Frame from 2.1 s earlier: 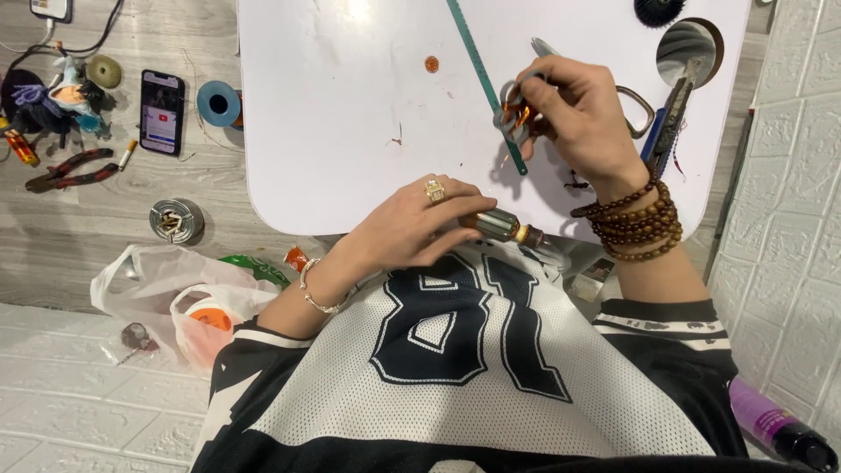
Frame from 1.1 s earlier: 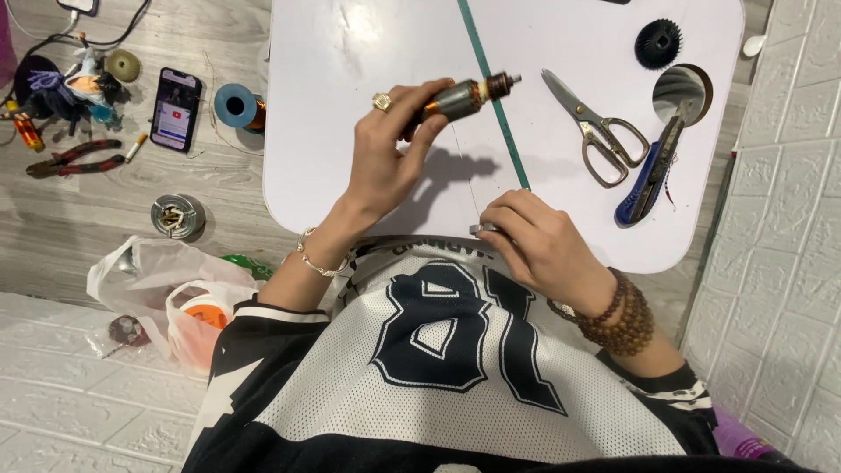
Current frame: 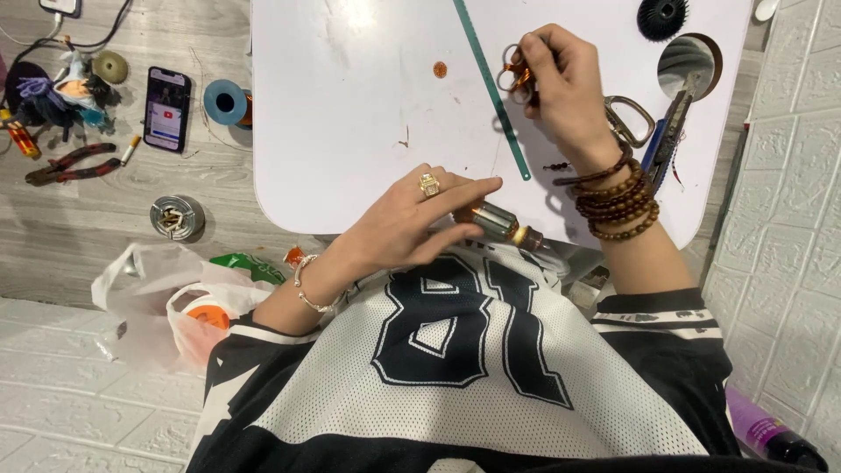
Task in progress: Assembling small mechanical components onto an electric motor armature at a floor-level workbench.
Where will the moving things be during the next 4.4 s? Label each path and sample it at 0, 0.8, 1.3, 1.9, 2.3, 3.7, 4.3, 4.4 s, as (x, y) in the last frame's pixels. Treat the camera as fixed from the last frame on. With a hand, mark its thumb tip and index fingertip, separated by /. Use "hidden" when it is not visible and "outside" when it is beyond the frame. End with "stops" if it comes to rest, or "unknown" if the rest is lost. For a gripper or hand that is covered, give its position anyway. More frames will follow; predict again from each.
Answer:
copper-wound motor armature: (493, 221) (395, 49) (462, 163) (466, 160) (467, 158) (470, 104) (472, 98) (460, 87)
gray multi-ring bobbin with copper wire: (520, 75) (477, 197) (537, 110) (549, 124) (571, 109) hidden hidden hidden
left hand: (478, 236)/(497, 185) (388, 63)/(379, 23) (464, 172)/(461, 138) (459, 170)/(459, 137) (459, 173)/(459, 137) (461, 123)/(449, 78) (455, 115)/(453, 79) (446, 102)/(447, 69)
right hand: (525, 38)/(515, 59) (466, 197)/(479, 188) (517, 99)/(543, 101) (565, 109)/(553, 101) (596, 88)/(576, 73) (507, 87)/(494, 74) (510, 94)/(505, 45) (489, 110)/(490, 118)

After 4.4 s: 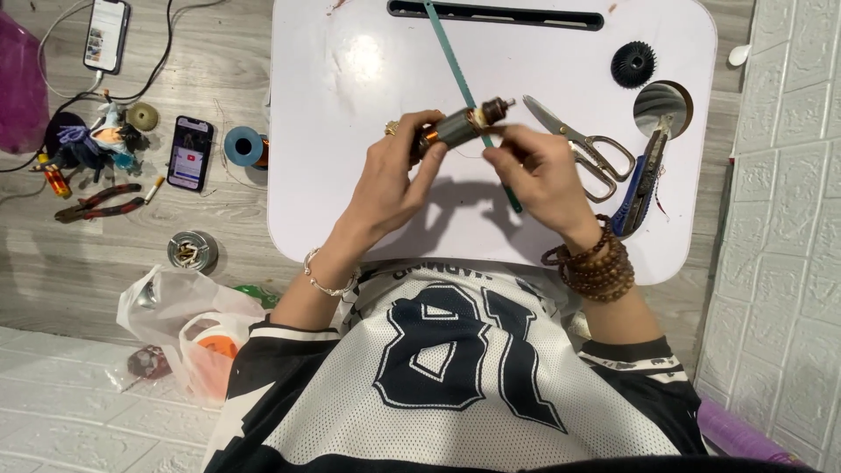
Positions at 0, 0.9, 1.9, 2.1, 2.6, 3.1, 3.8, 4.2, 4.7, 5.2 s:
copper-wound motor armature: (456, 129) (443, 113) (459, 124) (458, 125) (468, 124) (469, 123) (484, 156) (487, 168) (489, 167) (476, 171)
left hand: (443, 143)/(444, 114) (431, 127)/(441, 108) (444, 138)/(467, 124) (443, 136)/(466, 125) (451, 139)/(472, 121) (455, 139)/(469, 114) (469, 173)/(468, 131) (461, 182)/(452, 151) (468, 183)/(465, 146) (454, 186)/(456, 155)
right hand: (483, 149)/(484, 156) (458, 175)/(447, 139) (461, 152)/(457, 148) (462, 153)/(458, 148) (459, 154)/(464, 146) (465, 151)/(464, 147) (472, 176)/(479, 138) (471, 184)/(473, 152) (471, 185)/(474, 149) (496, 176)/(491, 152)

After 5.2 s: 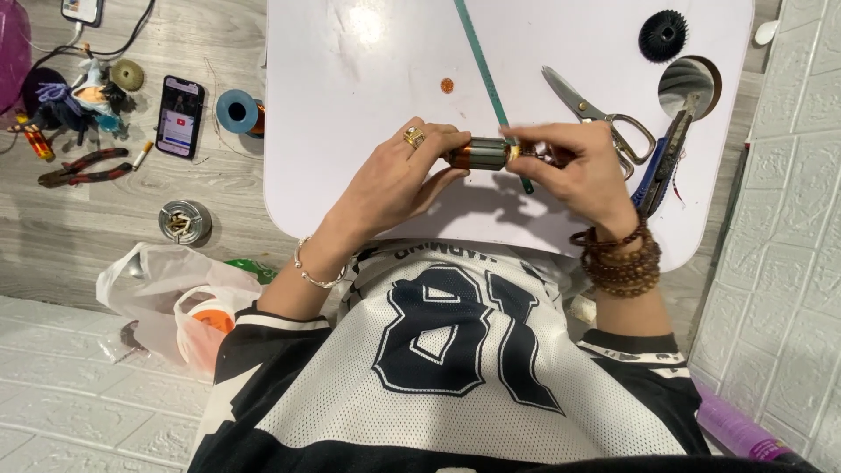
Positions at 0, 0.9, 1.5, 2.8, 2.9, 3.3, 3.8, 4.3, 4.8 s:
copper-wound motor armature: (486, 154) (455, 126) (486, 214) (477, 208) (478, 204) (490, 197) (494, 196) (493, 204) (492, 209)
left hand: (463, 169)/(467, 136) (439, 148)/(434, 113) (463, 225)/(470, 191) (458, 208)/(468, 183) (459, 207)/(468, 180) (475, 206)/(481, 177) (477, 202)/(489, 177) (460, 217)/(466, 180) (466, 218)/(473, 190)
right hand: (507, 160)/(503, 135) (490, 174)/(486, 180) (504, 97)/(497, 105) (500, 142)/(497, 129) (525, 131)/(513, 101) (480, 209)/(471, 188) (478, 209)/(472, 185) (476, 218)/(477, 188) (476, 218)/(478, 189)

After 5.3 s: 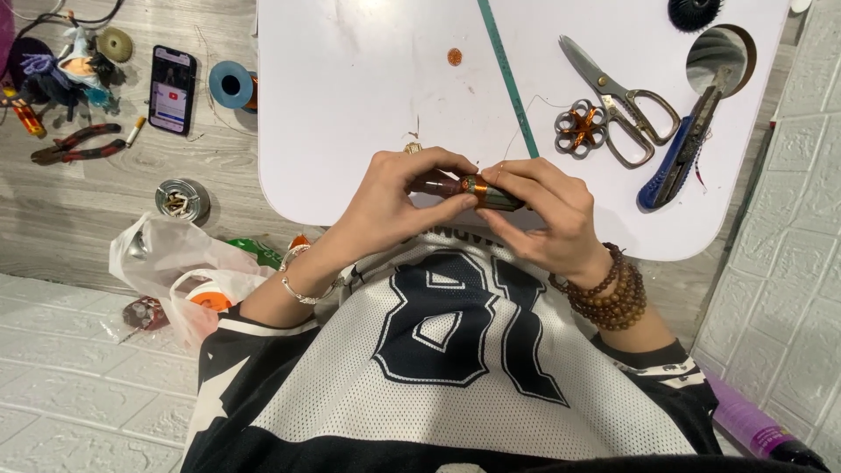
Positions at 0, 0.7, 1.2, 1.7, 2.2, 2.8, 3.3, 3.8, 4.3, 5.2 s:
left hand: (472, 205)/(474, 172) (475, 199)/(479, 167) (480, 202)/(483, 175) (478, 202)/(484, 178) (478, 212)/(481, 191) (480, 210)/(483, 176) (484, 209)/(480, 176) (482, 209)/(482, 178) (487, 217)/(490, 185) (478, 195)/(479, 162)
right hand: (481, 201)/(483, 175) (481, 194)/(484, 177) (488, 195)/(490, 176) (490, 194)/(490, 174) (489, 206)/(495, 189) (485, 202)/(488, 188) (486, 203)/(489, 188) (493, 206)/(497, 188) (494, 209)/(497, 197) (489, 190)/(491, 169)

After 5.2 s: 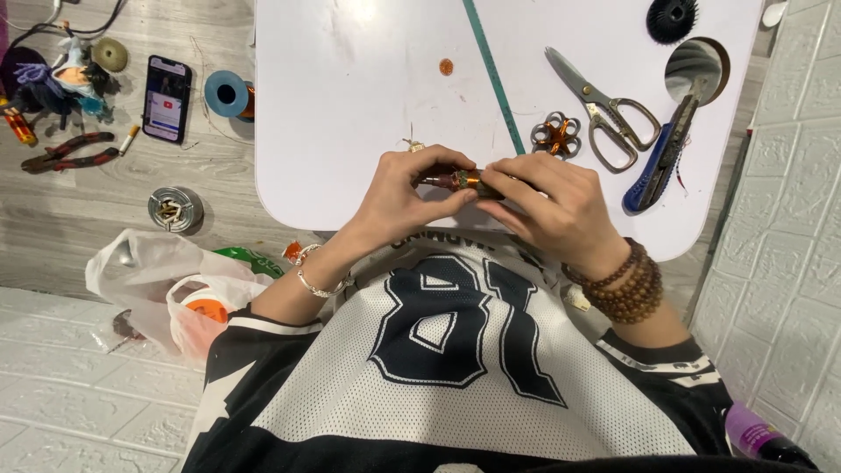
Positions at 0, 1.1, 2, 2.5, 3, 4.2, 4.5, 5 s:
copper-wound motor armature: (482, 184) (468, 125) (483, 111) (493, 116) (495, 111) (493, 109) (479, 102) (490, 151)
left hand: (474, 198)/(474, 165) (453, 136)/(447, 113) (461, 115)/(460, 102) (473, 126)/(471, 108) (478, 125)/(475, 108) (477, 127)/(470, 108) (468, 122)/(455, 102) (476, 170)/(477, 131)
right hand: (484, 193)/(486, 173) (487, 191)/(481, 200) (472, 149)/(480, 136) (481, 148)/(486, 141) (482, 138)/(487, 133) (478, 140)/(484, 132) (498, 158)/(493, 151) (500, 148)/(505, 150)

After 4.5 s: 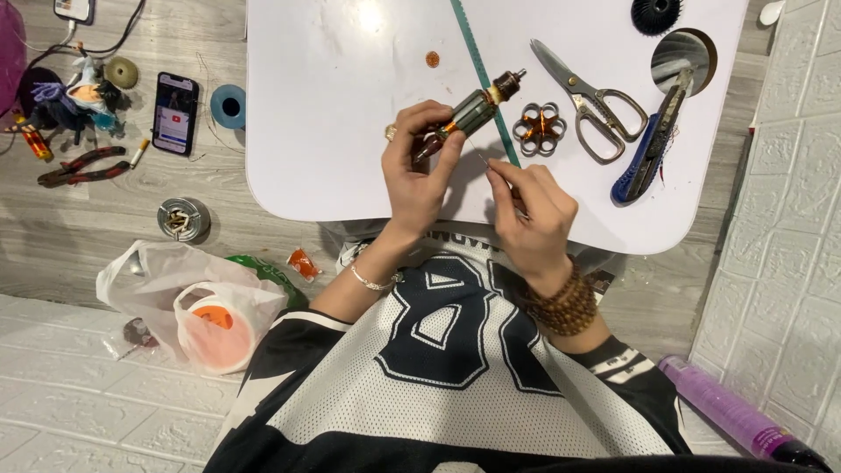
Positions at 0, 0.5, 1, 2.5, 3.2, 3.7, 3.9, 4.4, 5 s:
copper-wound motor armature: (472, 113) (485, 160) (498, 203) (483, 185) (499, 154) (493, 149) (489, 146) (487, 155) (481, 203)
gray multi-ring bobbin with copper wire: (539, 129) (539, 129) hidden (527, 192) (537, 189) (533, 200) (531, 203) (547, 196) (564, 188)
left hand: (462, 133)/(448, 113) (472, 179)/(471, 141) (475, 220)/(477, 191) (469, 203)/(473, 167) (493, 178)/(480, 142) (487, 174)/(478, 144) (482, 169)/(471, 138) (480, 174)/(483, 146) (448, 214)/(464, 201)
right hand: (492, 166)/(487, 160) (494, 157)/(499, 158) (493, 172)/(492, 177) (467, 193)/(471, 195) (487, 175)/(485, 188) (498, 175)/(531, 148) (486, 180)/(517, 124) (492, 165)/(499, 130) (490, 214)/(491, 186)

